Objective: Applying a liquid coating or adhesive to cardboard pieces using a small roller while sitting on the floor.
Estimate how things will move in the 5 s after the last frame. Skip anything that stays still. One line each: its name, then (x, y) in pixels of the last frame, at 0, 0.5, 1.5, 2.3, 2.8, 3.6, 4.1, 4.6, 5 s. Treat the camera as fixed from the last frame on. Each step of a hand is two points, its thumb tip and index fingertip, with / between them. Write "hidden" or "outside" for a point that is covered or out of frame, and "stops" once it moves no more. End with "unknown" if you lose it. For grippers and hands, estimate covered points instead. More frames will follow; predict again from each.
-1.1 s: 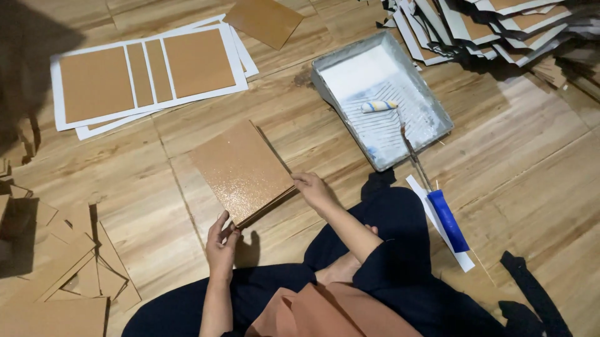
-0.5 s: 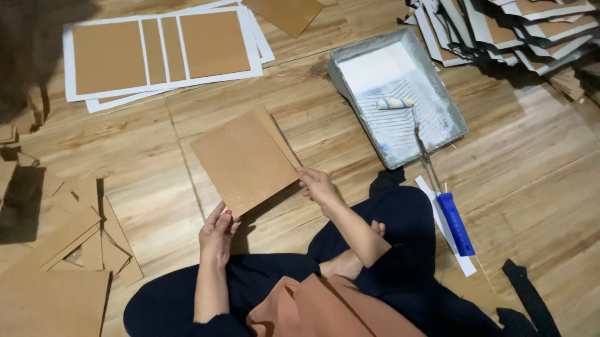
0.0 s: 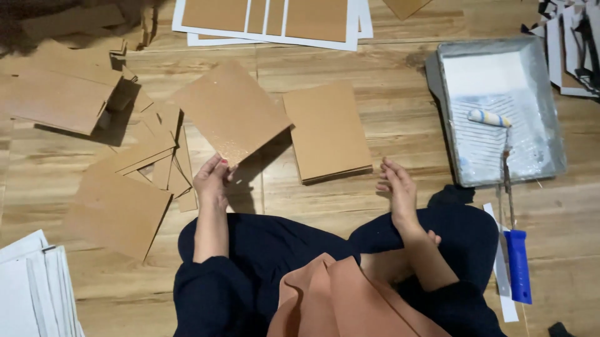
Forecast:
brown cardboard sheet: (232, 112) (164, 132) (164, 140) stops
small paint roller with blue handle: (507, 185) (507, 185) (507, 201) (502, 181) (539, 231) (532, 180) (532, 172) (474, 182) (389, 225)
left hand: (226, 164)/(219, 157) (184, 177)/(177, 173) (319, 191)/(291, 160) (314, 185)/(288, 162) (312, 185)/(288, 161) (311, 185)/(287, 164) (316, 185)/(294, 162) (312, 186)/(295, 169) (312, 186)/(300, 167)
right hand: (389, 170)/(386, 160) (394, 169)/(391, 159) (497, 213)/(522, 203) (507, 194)/(499, 174) (551, 253)/(538, 226) (535, 195)/(530, 174) (530, 182)/(530, 165) (477, 211)/(472, 180) (400, 264)/(392, 229)

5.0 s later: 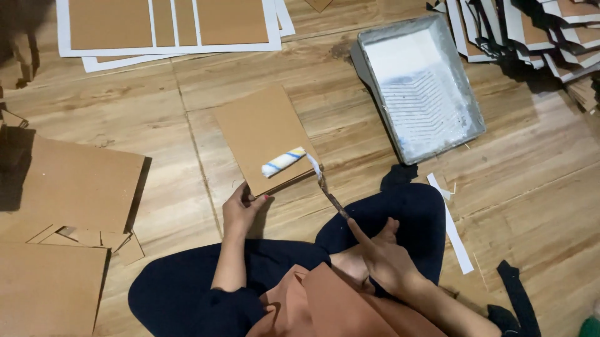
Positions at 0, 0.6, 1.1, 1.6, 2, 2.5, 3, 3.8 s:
small paint roller with blue handle: (349, 219) (351, 231) (292, 169) (299, 177) (349, 193) (320, 154) (340, 186) (324, 156)
left hand: (266, 197)/(250, 180) (267, 194)/(248, 185) (264, 194)/(250, 187) (264, 195)/(251, 189) stops
right hand: (367, 254)/(352, 222) (369, 273)/(347, 228) (306, 194)/(291, 168) (314, 206)/(298, 178) (368, 225)/(351, 191) (330, 177)/(318, 153) (352, 211)/(337, 182) (332, 180)/(320, 155)

